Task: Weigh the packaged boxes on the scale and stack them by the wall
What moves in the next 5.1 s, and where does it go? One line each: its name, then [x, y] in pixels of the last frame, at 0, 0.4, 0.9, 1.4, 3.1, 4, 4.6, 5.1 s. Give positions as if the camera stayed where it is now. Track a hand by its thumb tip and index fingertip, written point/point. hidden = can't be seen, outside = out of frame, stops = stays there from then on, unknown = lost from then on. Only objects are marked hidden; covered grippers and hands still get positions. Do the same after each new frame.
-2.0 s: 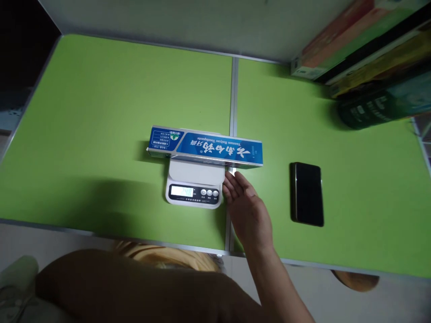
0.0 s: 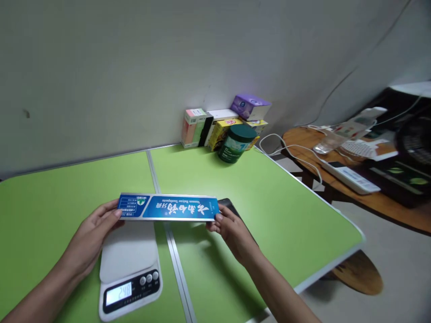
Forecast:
blue toothpaste box: [168, 208] [210, 177] [223, 100] [218, 102] [201, 108] [215, 104] [174, 145] [123, 237]
left hand: [118, 211]/[120, 203] [169, 178]/[169, 172] [196, 106]/[195, 104] [194, 110]/[190, 105] [93, 262]/[99, 239] [205, 110]/[201, 102] [149, 158]/[154, 138] [98, 258]/[108, 229]
right hand: [213, 212]/[208, 206] [250, 178]/[243, 181] [244, 102]/[241, 101] [237, 107]/[233, 102] [163, 249]/[164, 230] [223, 109]/[216, 100] [198, 159]/[188, 139] [152, 241]/[136, 221]

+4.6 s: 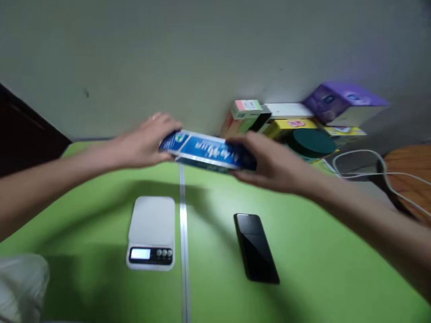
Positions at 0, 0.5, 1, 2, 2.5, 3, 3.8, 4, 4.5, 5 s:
blue toothpaste box: [205, 151] [142, 217] [148, 217] [100, 145] [100, 141] [93, 142] stops
pink and white box: [231, 118] [231, 118] [231, 118] [231, 118] [231, 118] [231, 118] [231, 118] [235, 114] [233, 139] [153, 211]
left hand: [176, 157]/[185, 135] [123, 226]/[132, 205] [107, 226]/[114, 196] [80, 151]/[77, 141] [85, 147]/[74, 140] [84, 148]/[66, 140] [199, 149]/[210, 135] [229, 124]/[241, 102] [233, 143]/[246, 129] [130, 222]/[137, 199]
right hand: [230, 169]/[224, 143] [165, 229]/[155, 207] [190, 234]/[191, 202] [119, 150]/[120, 138] [115, 146]/[119, 137] [113, 147]/[118, 134] [231, 143]/[228, 128] [247, 121]/[246, 102] [240, 139]/[238, 136] [177, 225]/[183, 201]

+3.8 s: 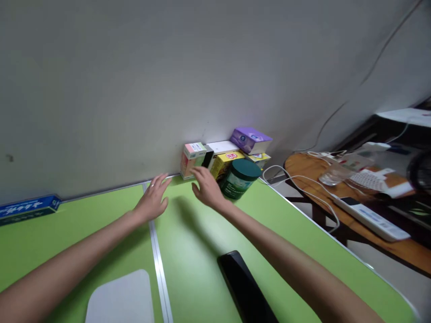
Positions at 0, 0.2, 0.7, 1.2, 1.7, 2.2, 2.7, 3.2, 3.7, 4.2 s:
pink and white box: [187, 160] [188, 156] [193, 178] [125, 306] [128, 312] [130, 313] [51, 237] [15, 209] [12, 207] outside
left hand: [165, 196]/[173, 180] [186, 166]/[191, 148] [194, 184]/[201, 171] outside/[92, 300] outside/[84, 300] outside/[90, 308] [2, 265]/outside outside outside [85, 242]/[94, 240]
right hand: [193, 184]/[187, 171] [199, 162]/[194, 148] [199, 180]/[197, 177] outside/[159, 277] outside/[164, 272] outside/[148, 289] [64, 244]/[69, 226] [36, 210]/[33, 203] [35, 209]/[36, 199] [132, 234]/[127, 236]

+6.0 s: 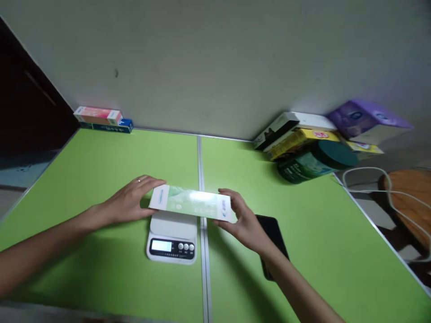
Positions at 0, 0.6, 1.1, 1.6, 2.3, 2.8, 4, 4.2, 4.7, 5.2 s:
light green and white box: [191, 203] [178, 207] [178, 207] [117, 132] [101, 112] [100, 113] stops
silver and black box: [276, 130] [276, 130] [276, 130] [276, 130] [276, 130] [276, 130] [282, 123] [285, 130] [240, 169] [181, 209]
left hand: [159, 212]/[165, 184] [145, 221]/[145, 182] [151, 217]/[155, 190] [95, 137]/[91, 126] [77, 108]/[83, 115] [76, 109]/[78, 108] [273, 140]/[279, 123] [259, 154]/[266, 137] [218, 182]/[231, 153] [163, 221]/[170, 188]
right hand: [214, 219]/[218, 196] [215, 223]/[219, 193] [202, 216]/[197, 197] [128, 140]/[131, 126] [116, 119]/[115, 109] [115, 121]/[115, 105] [295, 126]/[302, 108] [302, 129]/[292, 121] [266, 180]/[284, 176] [206, 223]/[207, 196]

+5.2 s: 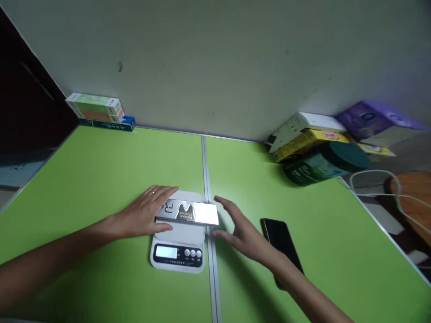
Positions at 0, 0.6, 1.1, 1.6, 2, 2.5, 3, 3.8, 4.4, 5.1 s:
silver and black box: [188, 213] [164, 183] [93, 100] [90, 97] [90, 96] stops
dark green jar: [325, 163] [325, 163] [325, 163] [325, 163] [325, 163] [325, 163] [325, 163] [321, 167] [203, 184] [192, 202]
left hand: [168, 225]/[175, 190] [139, 188]/[143, 169] [80, 114]/[70, 108] unknown
right hand: [214, 228]/[215, 198] [189, 191]/[186, 178] [110, 106]/[109, 100] [109, 104]/[108, 100] [106, 103]/[105, 98] [166, 180]/[161, 183] [283, 195]/[274, 187] [327, 172]/[360, 159] [202, 215]/[224, 162] [199, 235]/[222, 181]

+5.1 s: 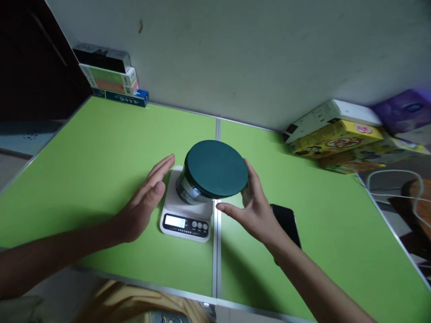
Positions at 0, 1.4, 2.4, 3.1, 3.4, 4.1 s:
dark green jar: [209, 175] [83, 88] [85, 83] hidden hidden hidden
yellow snack box with red logo: [333, 139] [333, 139] [333, 139] [333, 139] [333, 139] [354, 139]
left hand: [162, 180]/[173, 158] [64, 73]/[79, 78] [65, 77]/[62, 78] [222, 168]/[233, 161] [293, 170]/[312, 157] [348, 148]/[377, 141]
right hand: [215, 205]/[242, 157] [77, 100]/[97, 77] [120, 114]/[120, 104] [215, 177]/[205, 167] [310, 167]/[298, 158] [375, 144]/[390, 126]

